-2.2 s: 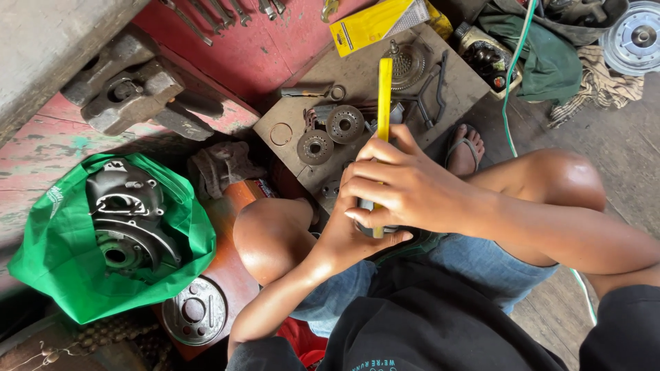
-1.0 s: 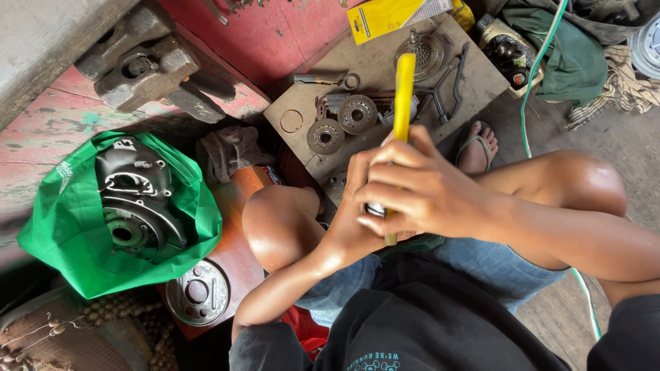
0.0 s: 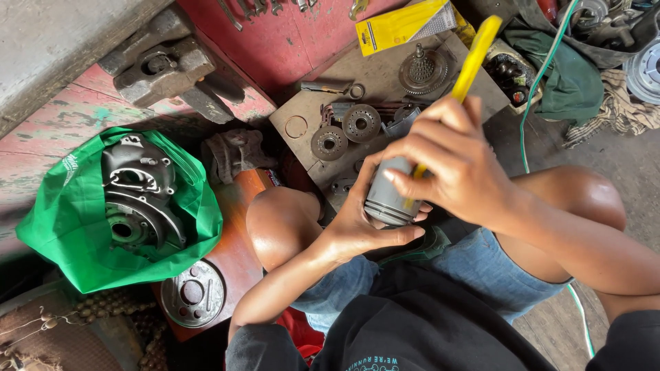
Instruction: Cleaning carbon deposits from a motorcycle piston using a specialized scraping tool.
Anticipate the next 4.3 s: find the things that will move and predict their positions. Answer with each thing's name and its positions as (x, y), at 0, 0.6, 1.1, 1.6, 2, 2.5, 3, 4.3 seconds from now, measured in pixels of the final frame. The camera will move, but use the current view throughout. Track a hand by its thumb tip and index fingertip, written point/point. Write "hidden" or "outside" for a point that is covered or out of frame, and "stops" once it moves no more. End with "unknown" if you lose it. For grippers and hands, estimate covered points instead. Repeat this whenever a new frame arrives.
yellow-handled wire brush: (454, 101) (451, 106) (453, 99) (447, 108) (429, 132) (432, 129) (416, 133) (453, 94)
right hand: (385, 175)/(389, 155) (383, 180)/(390, 163) (385, 174)/(393, 156) (381, 178)/(389, 166) (379, 201)/(380, 191) (382, 201)/(386, 190) (377, 204)/(375, 193) (391, 166)/(394, 156)

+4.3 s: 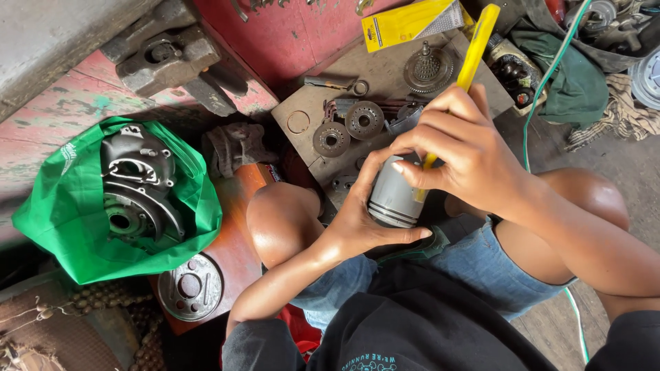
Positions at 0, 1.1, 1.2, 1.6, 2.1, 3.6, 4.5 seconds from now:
grey metal piston: (397, 193) (395, 199) (402, 197) (406, 194) (408, 196) (377, 197) (392, 201)
yellow-handled wire brush: (461, 91) (477, 120) (501, 146) (634, 289) (648, 285) (409, 133) (425, 114)
left hand: (424, 235)/(410, 151) (423, 240)/(410, 159) (419, 240)/(413, 157) (427, 233)/(415, 152) (429, 238)/(420, 157) (414, 239)/(396, 156) (417, 235)/(403, 162)
right hand: (395, 163)/(398, 153) (400, 203)/(396, 184) (408, 241)/(413, 239) (523, 262)/(542, 249) (482, 293)/(516, 305) (372, 204)/(366, 155) (374, 182)/(366, 144)

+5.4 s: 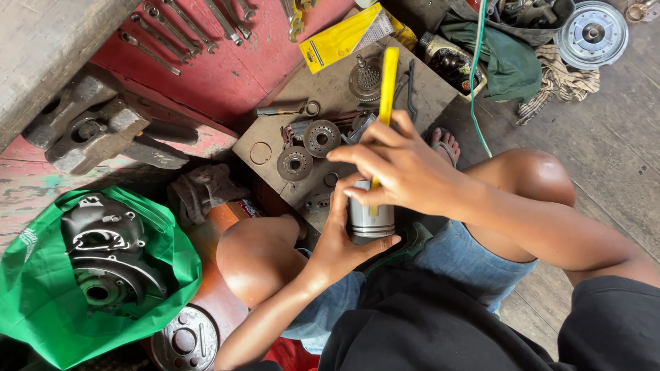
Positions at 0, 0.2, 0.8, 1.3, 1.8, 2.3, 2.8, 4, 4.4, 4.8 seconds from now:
grey metal piston: (370, 211) (361, 213) (357, 221) (360, 221) (362, 223) (360, 222) (356, 216) (354, 210) stops
yellow-handled wire brush: (385, 122) (369, 147) (360, 166) (366, 162) (366, 164) (364, 166) (363, 158) (376, 143) (376, 144) (392, 117)
left hand: (394, 239)/(366, 176) (398, 241)/(365, 182) (392, 241)/(368, 183) (400, 242)/(368, 186) (400, 243)/(372, 188) (395, 243)/(372, 183) (391, 231)/(366, 175) (382, 236)/(357, 172) (376, 231)/(350, 167) (381, 235)/(345, 169)
right hand: (348, 190)/(334, 158) (345, 212)/(327, 185) (335, 229)/(322, 203) (335, 229)/(324, 204) (333, 229)/(324, 205) (335, 229)/(328, 209) (331, 223)/(322, 201) (346, 213)/(330, 191) (346, 215)/(332, 195) (352, 192)/(340, 173)

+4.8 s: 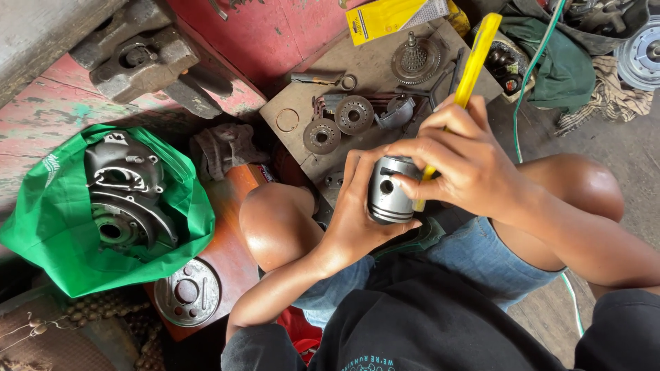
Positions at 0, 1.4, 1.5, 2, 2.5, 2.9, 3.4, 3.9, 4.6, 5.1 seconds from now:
grey metal piston: (393, 191) (392, 192) (391, 191) (398, 184) (393, 169) (396, 170) (396, 165) (400, 163) (394, 158) (394, 160)
yellow-handled wire brush: (460, 103) (456, 118) (445, 131) (453, 116) (476, 99) (493, 93) (497, 86) (508, 77) (469, 104) (475, 99)
left hand: (416, 224)/(396, 149) (423, 227)/(393, 167) (420, 222)/(390, 165) (429, 232)/(409, 179) (418, 211)/(375, 167) (426, 207)/(372, 167) (429, 198)/(375, 160) (434, 198)/(383, 156) (417, 195)/(383, 151) (429, 195)/(387, 151)
right hand: (397, 175)/(392, 152) (388, 185)/(390, 172) (387, 191)/(386, 181) (392, 179)/(393, 164) (399, 167)/(401, 146) (407, 156)/(412, 135) (404, 154)/(414, 133) (406, 144)/(418, 117) (387, 169)/(395, 148) (390, 162)/(399, 139)

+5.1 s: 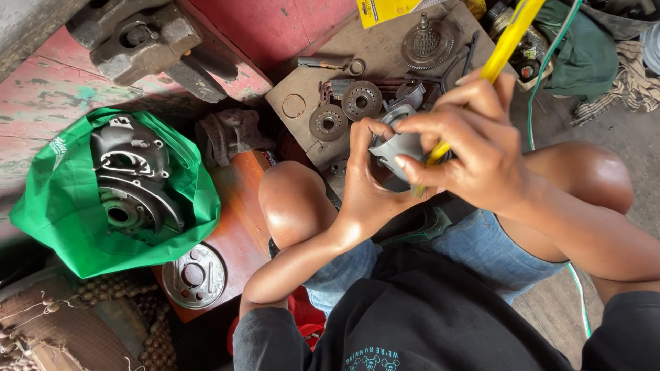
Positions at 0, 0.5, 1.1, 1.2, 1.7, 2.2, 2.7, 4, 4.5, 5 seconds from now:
grey metal piston: (398, 147) (404, 149) (405, 150) (399, 151) (400, 151) (408, 156) (411, 154) (405, 157) stops
yellow-handled wire brush: (485, 80) (494, 68) (496, 55) (479, 73) (472, 65) (474, 55) (464, 79) (509, 84) (493, 97) (488, 111)
left hand: (435, 184)/(392, 137) (439, 184)/(392, 141) (437, 187)/(390, 143) (436, 186)/(389, 143) (437, 186)/(394, 141) (437, 187)/(393, 137) (440, 191)/(392, 142) (441, 190)/(406, 128) (443, 187)/(404, 134) (441, 190)/(394, 132)
right hand: (395, 149)/(404, 124) (397, 137)/(406, 108) (395, 124)/(406, 96) (385, 140)/(393, 113) (379, 139)/(386, 112) (378, 119)/(389, 91) (392, 97)/(402, 69) (399, 131)/(424, 120) (402, 127)/(426, 115) (426, 118)/(449, 102)

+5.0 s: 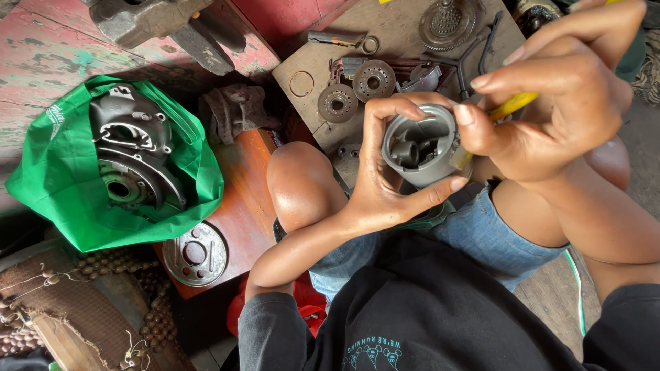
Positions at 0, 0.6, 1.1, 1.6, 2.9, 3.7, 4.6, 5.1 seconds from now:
grey metal piston: (424, 145) (432, 170) (445, 179) (443, 172) (453, 189) (415, 141) (426, 146) (424, 157)
yellow-handled wire brush: (526, 97) (552, 101) (576, 93) (575, 84) (572, 92) (536, 115) (581, 138) (570, 148)
left hand: (462, 181)/(417, 116) (470, 197)/(422, 138) (482, 200)/(438, 154) (480, 189)/(437, 151) (489, 191)/(458, 188) (437, 161)/(400, 103) (417, 133)/(432, 131) (416, 145)/(426, 148)
right hand: (455, 102)/(481, 86) (481, 110)/(516, 81) (501, 203)/(491, 136) (491, 137)/(494, 107) (497, 155)/(499, 119) (477, 113)/(490, 95) (523, 132)/(542, 106) (512, 137)/(531, 122)

